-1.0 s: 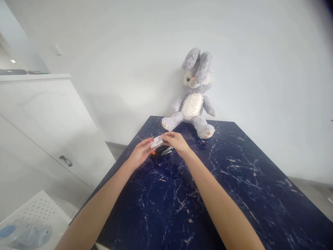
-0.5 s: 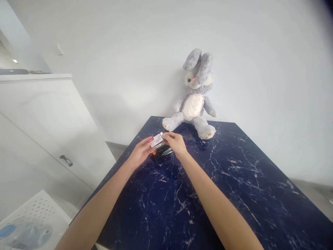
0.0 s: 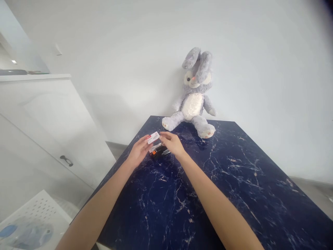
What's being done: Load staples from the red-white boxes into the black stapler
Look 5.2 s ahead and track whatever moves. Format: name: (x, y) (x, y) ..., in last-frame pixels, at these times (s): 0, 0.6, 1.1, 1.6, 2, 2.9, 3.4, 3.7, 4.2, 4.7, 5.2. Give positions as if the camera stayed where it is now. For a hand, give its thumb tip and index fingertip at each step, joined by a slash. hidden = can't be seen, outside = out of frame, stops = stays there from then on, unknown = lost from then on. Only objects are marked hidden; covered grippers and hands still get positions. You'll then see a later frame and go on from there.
black stapler with orange tip: (161, 151) (161, 151) (161, 151) (161, 151) (161, 150) (161, 150) (161, 147) (161, 148) (161, 148) (161, 144) (174, 164)
red-white staple box: (153, 138) (156, 146) (150, 144) hidden hidden (147, 145) (147, 146) (147, 147) (147, 147) hidden hidden
red-white staple box: (155, 147) (155, 147) (155, 147) (149, 149) (149, 152) (144, 153) (145, 154) (145, 154) (145, 154) hidden hidden
left hand: (147, 140)/(148, 136) (151, 146)/(152, 146) (147, 144)/(147, 142) (153, 153)/(153, 146) (157, 158)/(158, 151) (146, 157)/(148, 151) (144, 151)/(147, 145) (184, 165)/(186, 158) (189, 165)/(191, 161) (161, 153)/(160, 140) (172, 172)/(178, 157)
right hand: (162, 136)/(160, 133) (168, 142)/(169, 141) (177, 143)/(175, 141) (178, 145)/(177, 142) (173, 150)/(170, 143) (171, 151)/(169, 143) (169, 150)/(171, 141) (200, 158)/(198, 153) (208, 160)/(207, 158) (208, 159)/(206, 157) (202, 154)/(199, 148)

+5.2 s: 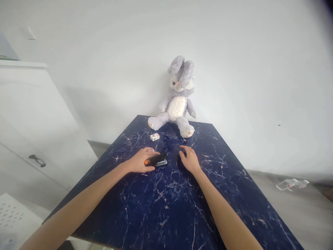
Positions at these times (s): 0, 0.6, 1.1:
black stapler with orange tip: (156, 160) (157, 165) (172, 165)
red-white staple box: hidden (153, 159) (166, 158)
small white staple tray: (155, 137) (163, 147) (176, 156)
left hand: (153, 168)/(159, 154) (151, 176)/(155, 161) (164, 171)/(165, 163)
right hand: (181, 152)/(179, 146) (164, 150)/(161, 144) (188, 165)/(179, 158)

